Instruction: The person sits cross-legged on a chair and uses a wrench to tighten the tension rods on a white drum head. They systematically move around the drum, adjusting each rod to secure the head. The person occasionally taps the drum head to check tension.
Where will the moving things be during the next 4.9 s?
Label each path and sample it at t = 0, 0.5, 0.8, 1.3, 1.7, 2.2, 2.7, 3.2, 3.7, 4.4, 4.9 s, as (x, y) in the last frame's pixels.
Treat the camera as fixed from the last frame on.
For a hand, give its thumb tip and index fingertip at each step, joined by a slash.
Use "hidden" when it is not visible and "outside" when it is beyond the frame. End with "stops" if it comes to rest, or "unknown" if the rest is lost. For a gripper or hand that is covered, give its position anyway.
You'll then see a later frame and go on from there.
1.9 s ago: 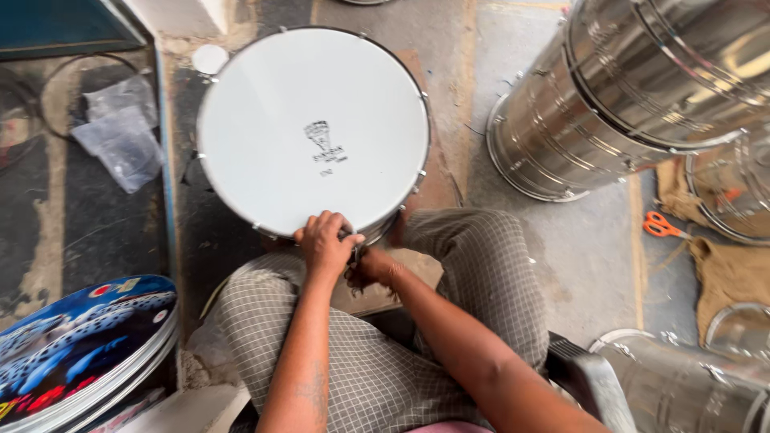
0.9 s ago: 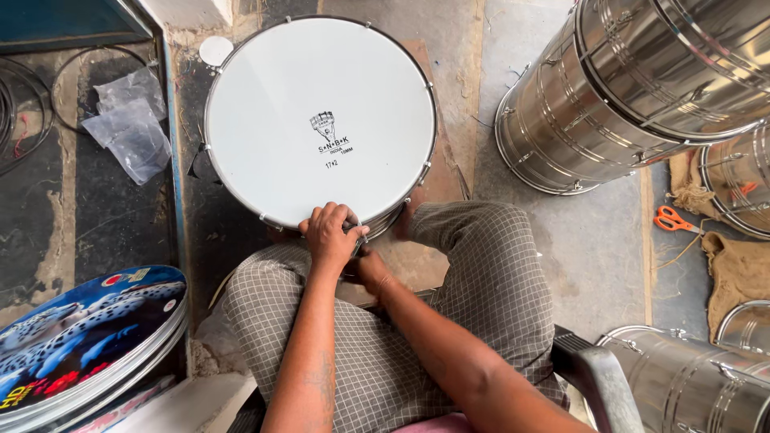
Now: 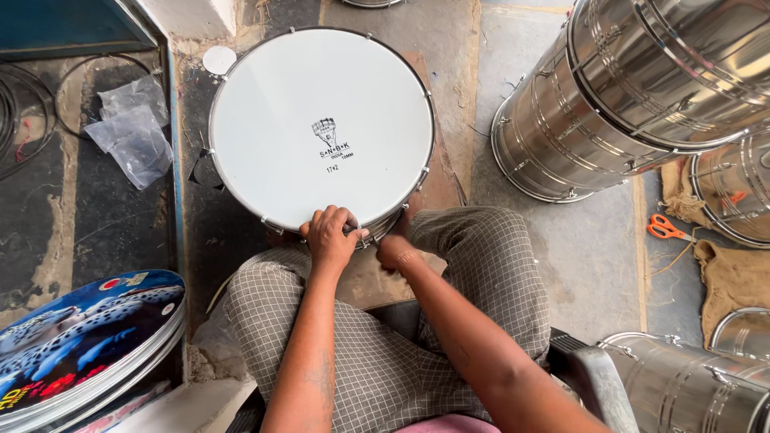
metal wrench: (372, 242) (367, 247) (365, 250) (378, 252) (370, 246) (362, 238) (375, 247) (360, 243) (365, 241) (389, 253) (414, 195)
small metal holding tool: (350, 227) (351, 227) (351, 228) (351, 227) (353, 225) (349, 223) (351, 225) (350, 227) (351, 228) (319, 213) hidden
left hand: (367, 233)/(351, 229) (366, 235)/(351, 229) (368, 233)/(351, 228) (368, 233)/(352, 226) (369, 230)/(353, 224) (367, 227)/(350, 223) (368, 229)/(352, 225) (366, 229)/(350, 225) (367, 229)/(351, 226) (329, 210)/(314, 205) (249, 187)/(245, 193)
right hand: (377, 258)/(381, 266) (340, 249)/(339, 245) (361, 255)/(358, 258) (375, 265)/(376, 271) (338, 251)/(339, 245) (375, 249)/(373, 243) (378, 264)/(375, 267) (340, 246)/(339, 240) (374, 255)/(372, 248) (394, 268)/(393, 256) (401, 200)/(412, 193)

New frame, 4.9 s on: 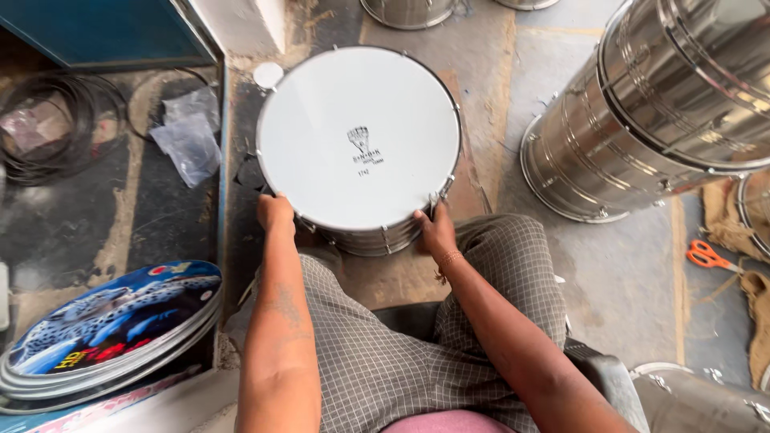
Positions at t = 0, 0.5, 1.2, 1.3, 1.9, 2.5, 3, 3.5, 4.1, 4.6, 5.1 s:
metal wrench: (431, 207) (408, 235) (380, 271) (374, 267) (382, 257) (371, 265) (379, 262) (387, 259) hidden hidden hidden
left hand: (280, 192)/(276, 198) (359, 237)/(357, 244) (377, 245)/(364, 237) (377, 245)/(364, 237) (376, 246)/(363, 238) (375, 246)/(361, 240) (375, 245)/(361, 238) (376, 243)/(362, 237) (374, 239)/(368, 231) stops
right hand: (418, 211)/(428, 205) (454, 159)/(465, 158) (378, 276)/(374, 279) (370, 274)/(367, 277) (393, 262)/(393, 257) (361, 277)/(359, 275) (351, 261)/(352, 260) (397, 278)/(402, 272) (362, 271)/(358, 273) (363, 274)/(358, 273) (355, 256)/(355, 255)

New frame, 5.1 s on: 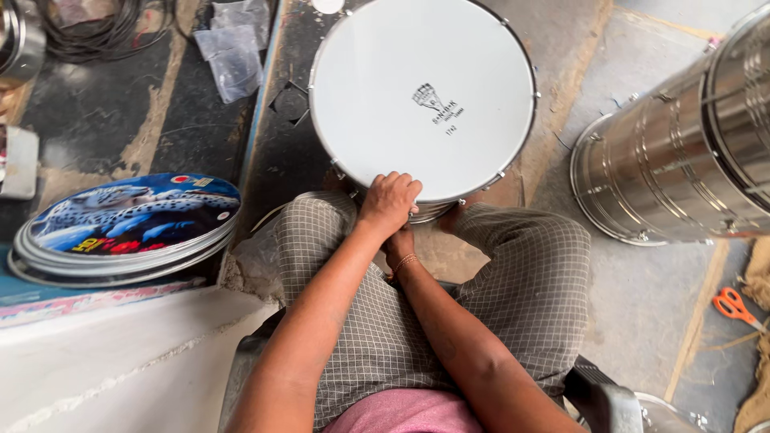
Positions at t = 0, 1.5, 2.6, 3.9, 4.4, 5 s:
left hand: (417, 204)/(411, 192) (414, 199)/(409, 188) (414, 196)/(410, 184) (413, 194)/(408, 184) (424, 188)/(422, 174) (431, 181)/(430, 166)
right hand: (386, 215)/(385, 214) (390, 219)/(390, 217) (396, 223)/(391, 223) (393, 232)/(390, 231) (398, 196)/(390, 190) (427, 204)/(423, 207)

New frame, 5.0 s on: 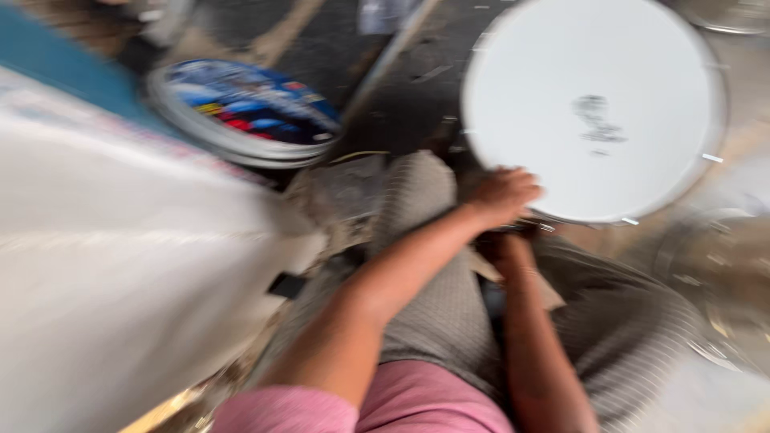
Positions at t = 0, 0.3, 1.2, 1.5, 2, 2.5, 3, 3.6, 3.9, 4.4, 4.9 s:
metal wrench: hidden hidden hidden hidden (470, 227) (474, 224) (471, 229) (468, 235) (475, 241) (486, 251) hidden
left hand: (525, 208)/(534, 194) (511, 217)/(516, 201) (534, 198)/(538, 196) (550, 233)/(551, 229) (632, 329)/(638, 313) (536, 212)/(537, 191) (511, 220)/(504, 202) stops
right hand: (495, 225)/(489, 226) (458, 230)/(458, 228) (503, 236)/(517, 230) (494, 254)/(500, 256) (465, 231)/(461, 232) (456, 214)/(462, 213) (463, 222)/(464, 222) (457, 238)/(455, 234) (454, 214)/(458, 211) (480, 256)/(479, 256) (466, 215)/(467, 214)

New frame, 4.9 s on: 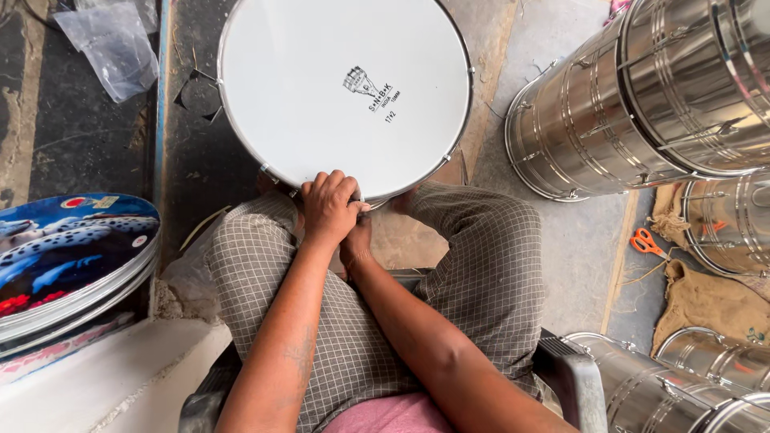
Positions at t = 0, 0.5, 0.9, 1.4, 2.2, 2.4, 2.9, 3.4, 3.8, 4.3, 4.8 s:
metal wrench: hidden hidden hidden (378, 221) (373, 213) (384, 223) (384, 218) (384, 212) (361, 226) (370, 226) (379, 226)
right hand: (342, 211)/(344, 208) (333, 220)/(334, 225) (351, 220)/(345, 218) (374, 232)/(374, 234) (373, 216)/(381, 219) (382, 229)/(386, 234) (337, 219)/(341, 215) (389, 222)/(391, 219) (345, 234)/(347, 228) (348, 224)/(347, 220) (382, 238)/(380, 238)

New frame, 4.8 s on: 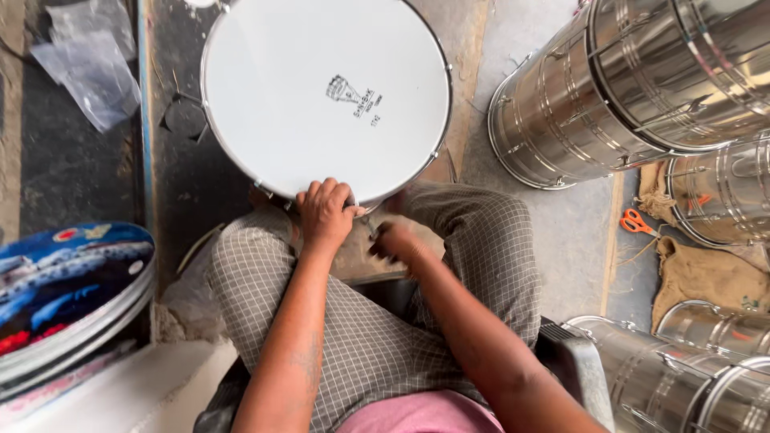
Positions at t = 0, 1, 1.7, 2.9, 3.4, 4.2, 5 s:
steel drum with white head: (326, 95) (326, 95) (326, 95) (326, 95) (326, 95) (326, 95) (349, 93)
metal wrench: (371, 229) (372, 214) hidden hidden (368, 212) hidden (428, 182)
left hand: (363, 209)/(345, 203) (361, 209)/(345, 203) (360, 210)/(342, 202) (359, 209)/(343, 202) (361, 211)/(343, 202) (362, 208)/(344, 202) (249, 135)/(232, 139)
right hand: (374, 240)/(372, 241) (377, 220)/(380, 221) (331, 220)/(327, 219) (331, 222)/(331, 217) (376, 215)/(377, 213) (341, 221)/(337, 222) (412, 179)/(416, 187)

